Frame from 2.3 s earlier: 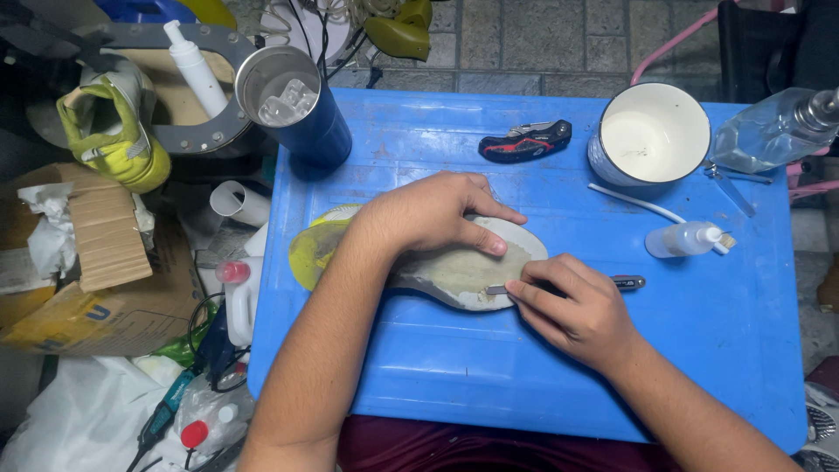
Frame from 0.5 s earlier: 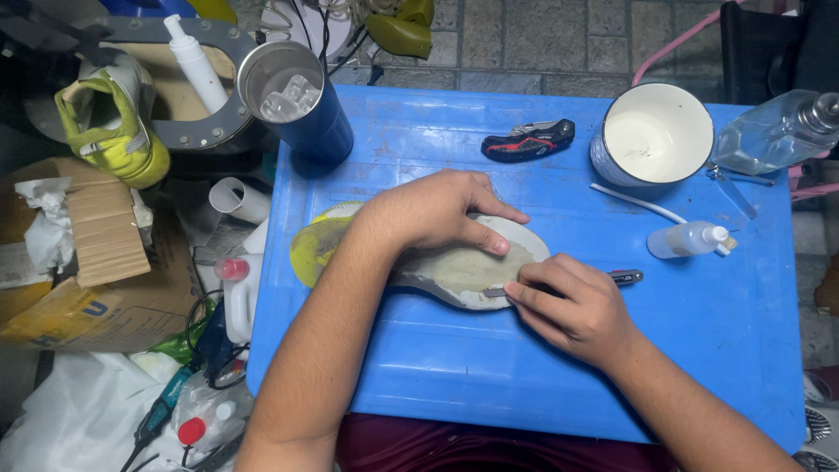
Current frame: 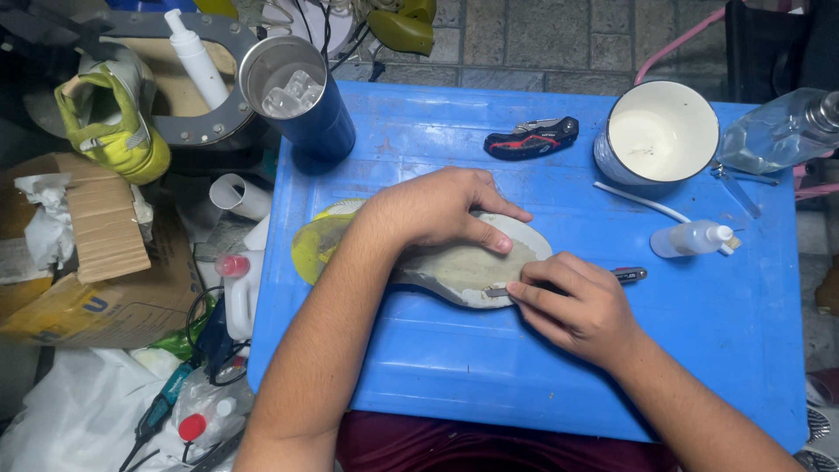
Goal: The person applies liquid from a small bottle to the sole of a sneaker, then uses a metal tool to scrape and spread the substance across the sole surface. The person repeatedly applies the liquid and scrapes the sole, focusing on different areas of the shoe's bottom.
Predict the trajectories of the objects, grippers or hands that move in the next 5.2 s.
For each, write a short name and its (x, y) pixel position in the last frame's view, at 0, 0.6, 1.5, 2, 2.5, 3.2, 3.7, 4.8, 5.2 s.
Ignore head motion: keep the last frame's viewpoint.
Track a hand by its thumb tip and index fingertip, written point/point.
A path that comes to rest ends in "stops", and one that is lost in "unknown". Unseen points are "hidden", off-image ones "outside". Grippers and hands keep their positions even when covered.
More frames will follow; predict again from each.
upturned sneaker with grey and yellow sole: (422, 260) (425, 260) (426, 259) (425, 259) (433, 245) (436, 218) (443, 213) (445, 211) (445, 222)
slim grey utility knife: (568, 283) (558, 287) (563, 287) (573, 277) (615, 325) (651, 321) stops
left hand: (507, 255)/(530, 217) (508, 256)/(530, 219) (512, 255)/(531, 218) (513, 258)/(533, 219) (523, 226)/(525, 200) (506, 286)/(504, 275) (528, 270)/(526, 238) (509, 254)/(505, 238) (508, 285)/(513, 255)
right hand: (519, 302)/(511, 285) (520, 303)/(513, 282) (518, 303)/(511, 284) (527, 287)/(526, 268) (558, 331)/(568, 293) (511, 302)/(563, 191) (510, 303)/(560, 204) (522, 270)/(528, 255) (527, 270)/(538, 256)

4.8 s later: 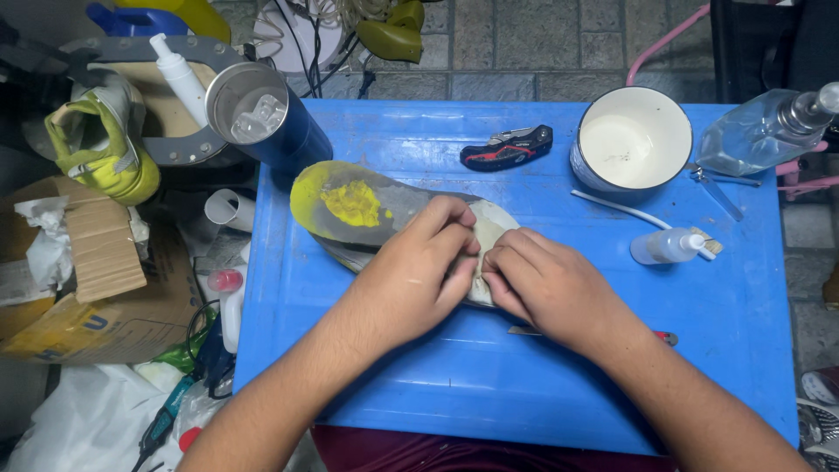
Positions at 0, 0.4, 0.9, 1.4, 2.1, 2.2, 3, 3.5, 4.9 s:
upturned sneaker with grey and yellow sole: (410, 226) (414, 236) (411, 238) (414, 234) (408, 241) stops
left hand: (473, 267)/(469, 251) (476, 296)/(482, 267) (478, 299)/(465, 262) (479, 288)/(472, 258) (464, 256)/(458, 246) (465, 257)/(458, 248) (478, 294)/(472, 269) (460, 269)/(456, 255) (467, 315)/(433, 196)
right hand: (491, 281)/(495, 266) (499, 280)/(509, 266) (511, 277)/(510, 269) (498, 290)/(494, 267) (484, 303)/(481, 285) (481, 300)/(481, 281) (500, 280)/(506, 268) (525, 258)/(529, 272) (549, 324)/(546, 307)

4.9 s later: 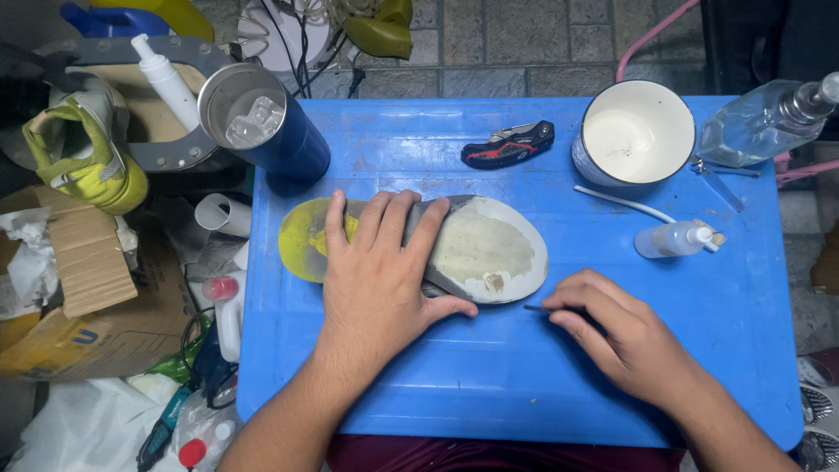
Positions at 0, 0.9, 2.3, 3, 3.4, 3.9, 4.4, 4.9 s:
slim grey utility knife: (600, 330) (574, 300) (571, 302) (602, 296) (636, 310) (643, 298) stops
left hand: (474, 318)/(437, 199) (475, 313)/(435, 197) (485, 312)/(448, 197) (485, 316)/(448, 200) (487, 313)/(448, 198) (484, 311)/(445, 198) (483, 311)/(444, 197) (482, 307)/(453, 208)
right hand: (556, 323)/(552, 306) (510, 296)/(509, 278) (513, 290)/(504, 269) (547, 277)/(542, 252) (564, 296)/(566, 269) (508, 290)/(511, 273) (494, 285)/(503, 267) (500, 276)/(506, 264)

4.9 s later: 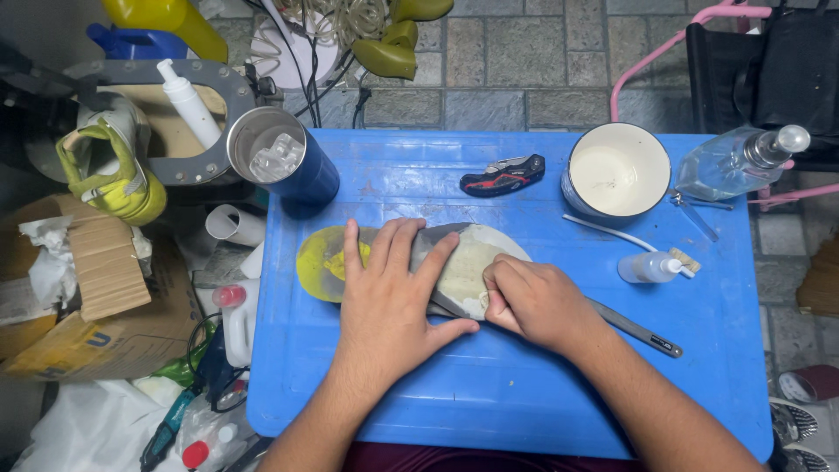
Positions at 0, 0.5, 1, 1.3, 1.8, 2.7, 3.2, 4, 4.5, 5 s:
left hand: (475, 327)/(450, 236) (491, 307)/(485, 285) (499, 299)/(492, 264) (492, 292)/(482, 265) (492, 295)/(487, 268) (496, 295)/(493, 282) (513, 289)/(509, 267) (492, 288)/(490, 256) (480, 259)/(472, 242) (459, 251)/(452, 236)
right hand: (492, 296)/(498, 286) (500, 295)/(506, 284) (517, 278)/(514, 274) (509, 279)/(511, 276) (499, 296)/(495, 276) (509, 289)/(516, 271) (536, 260)/(535, 256) (499, 289)/(501, 273) (498, 297)/(495, 275) (494, 295)/(496, 281)

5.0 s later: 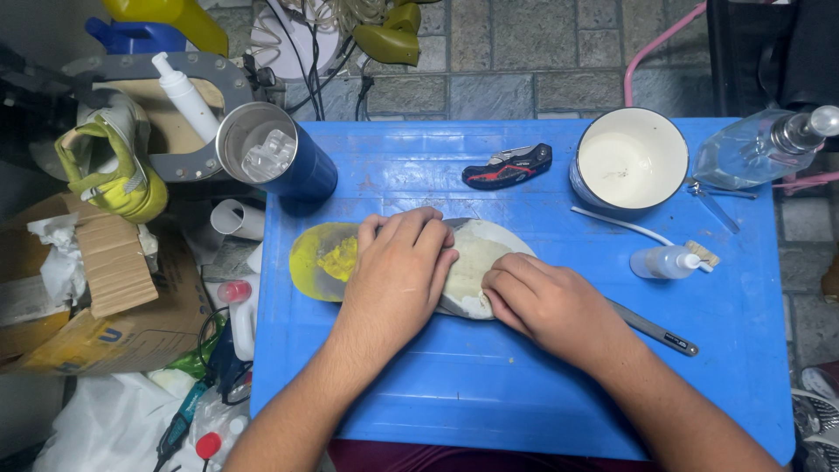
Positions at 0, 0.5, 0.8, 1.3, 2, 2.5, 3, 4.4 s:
left hand: (453, 254)/(445, 239) (454, 262)/(444, 240) (458, 270)/(448, 245) (491, 297)/(479, 282) (487, 299)/(482, 268) (491, 286)/(484, 263) (488, 279)/(486, 258) (483, 285)/(479, 265)
right hand: (491, 299)/(492, 285) (491, 288)/(495, 279) (491, 291)/(496, 282) (489, 292)/(497, 280) (494, 295)/(503, 281) (502, 285)/(504, 273) (498, 289)/(499, 270) (497, 285)/(506, 275)

